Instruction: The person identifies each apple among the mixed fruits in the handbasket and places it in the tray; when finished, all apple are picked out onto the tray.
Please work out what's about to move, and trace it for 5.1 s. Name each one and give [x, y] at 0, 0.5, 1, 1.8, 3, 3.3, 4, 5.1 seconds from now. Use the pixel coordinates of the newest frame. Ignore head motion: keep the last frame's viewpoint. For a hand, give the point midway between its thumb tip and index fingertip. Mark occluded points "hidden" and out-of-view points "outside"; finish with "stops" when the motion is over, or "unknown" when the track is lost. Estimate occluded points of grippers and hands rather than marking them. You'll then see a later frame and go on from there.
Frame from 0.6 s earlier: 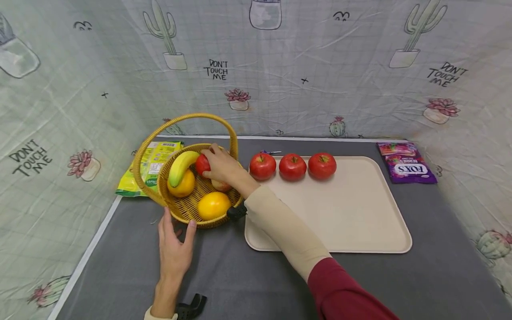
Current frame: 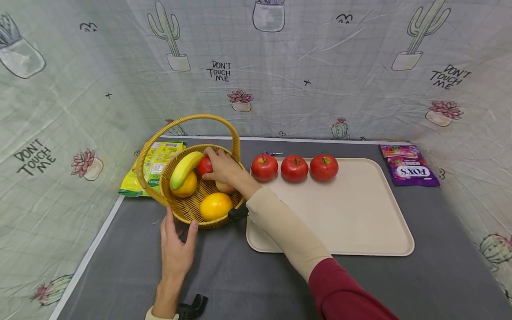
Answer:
red apple: [208, 166] [208, 167] [208, 163] [211, 161] [257, 169] [269, 168] [304, 157] [360, 151]
right hand: [200, 165] [201, 167] [202, 161] [208, 160] [254, 169] [266, 169] [302, 155] [360, 148]

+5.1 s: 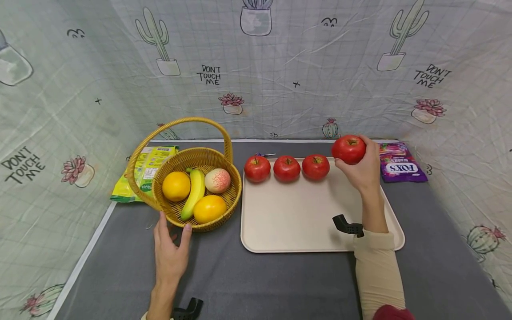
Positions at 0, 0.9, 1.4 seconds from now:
red apple: [349, 149] [352, 164] [347, 165]
right hand: [348, 147] [353, 161] [348, 164]

